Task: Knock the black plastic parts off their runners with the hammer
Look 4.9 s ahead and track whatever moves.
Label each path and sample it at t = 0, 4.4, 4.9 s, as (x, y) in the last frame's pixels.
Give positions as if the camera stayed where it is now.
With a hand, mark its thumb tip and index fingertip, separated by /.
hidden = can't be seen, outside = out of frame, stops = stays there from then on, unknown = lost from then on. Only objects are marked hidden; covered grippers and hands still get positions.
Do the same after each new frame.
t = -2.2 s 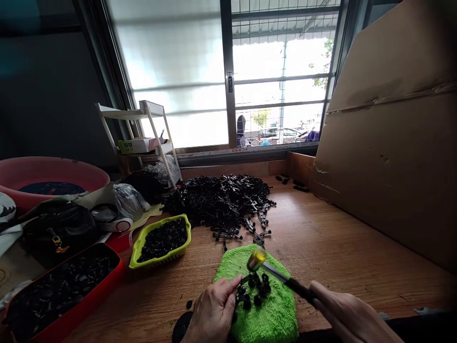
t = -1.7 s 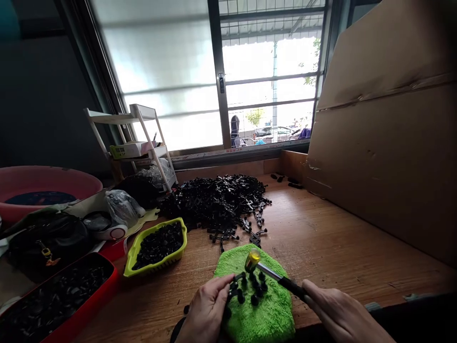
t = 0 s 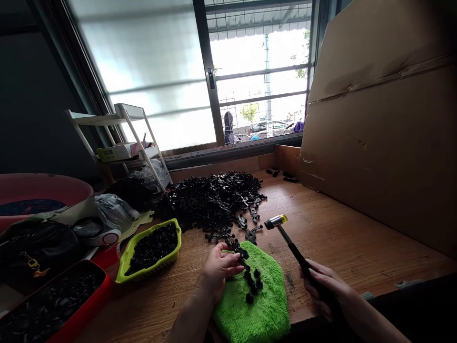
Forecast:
yellow-tipped hammer with black handle: (293, 249) (299, 246) (303, 248)
left hand: (242, 252)/(234, 248) (212, 246)/(222, 236) (207, 236)/(214, 233)
right hand: (308, 268)/(303, 277) (320, 267)/(305, 270) (322, 270)/(310, 273)

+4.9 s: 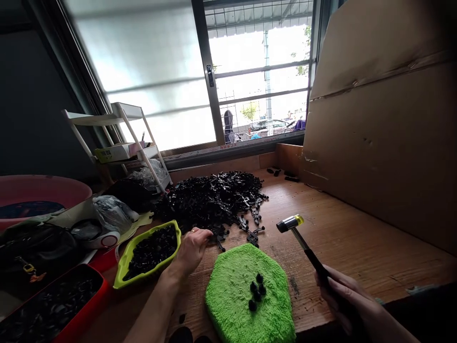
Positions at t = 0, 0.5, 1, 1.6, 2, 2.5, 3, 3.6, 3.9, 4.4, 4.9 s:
yellow-tipped hammer with black handle: (308, 252) (308, 253) (309, 253) (312, 255) (311, 254) (311, 254) (311, 254) (309, 254) (293, 270) (278, 278) (279, 273)
black plastic runner with parts: (216, 238) (210, 281) (213, 267) (236, 269) (245, 269) (246, 272) (243, 268) stops
left hand: (207, 238)/(215, 236) (210, 274)/(227, 272) (215, 273)/(213, 248) (239, 268)/(232, 255) (248, 269)/(241, 254) (252, 273)/(242, 257) (249, 265)/(239, 253) (247, 264)/(237, 254) stops
right hand: (328, 275)/(316, 277) (326, 275)/(315, 277) (331, 278)/(315, 275) (331, 278)/(323, 287) (333, 279)/(324, 285) (331, 279)/(322, 286) (330, 278)/(322, 286) (330, 281)/(315, 279) (324, 295)/(313, 298) (313, 294)/(305, 296) (307, 288)/(302, 290)

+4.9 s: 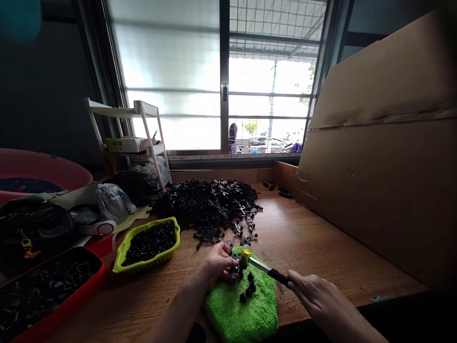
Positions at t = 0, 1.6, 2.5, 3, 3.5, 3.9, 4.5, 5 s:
yellow-tipped hammer with black handle: (270, 272) hidden hidden hidden (273, 275) (285, 266) (280, 271) (283, 274)
black plastic runner with parts: (236, 264) (237, 267) (237, 270) (238, 271) (237, 271) (223, 277) (233, 294) (234, 294)
left hand: (244, 262)/(231, 252) (245, 261)/(239, 257) (243, 263)/(241, 259) (243, 263)/(241, 260) (242, 265)/(241, 261) (231, 264)/(233, 270) (233, 285)/(235, 290) (234, 283)/(236, 290)

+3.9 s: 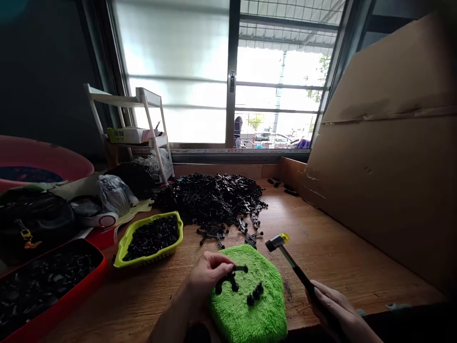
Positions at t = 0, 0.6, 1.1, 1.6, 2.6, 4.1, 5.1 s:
yellow-tipped hammer with black handle: (295, 268) (290, 273) (294, 277) (286, 303) (296, 301) (286, 280) (288, 257)
black plastic runner with parts: (229, 277) (239, 296) (241, 295) (239, 298) (223, 261) (238, 253) (238, 253)
left hand: (237, 264)/(239, 270) (240, 286)/(241, 291) (241, 284)/(243, 291) (240, 286)/(242, 292) (225, 258)/(224, 250) (237, 248)/(230, 243) (242, 247)/(229, 244)
right hand: (317, 287)/(317, 307) (315, 292)/(313, 312) (322, 302)/(320, 319) (326, 325)/(317, 337) (327, 323)/(334, 339) (311, 301)/(309, 316) (311, 281)/(302, 290)

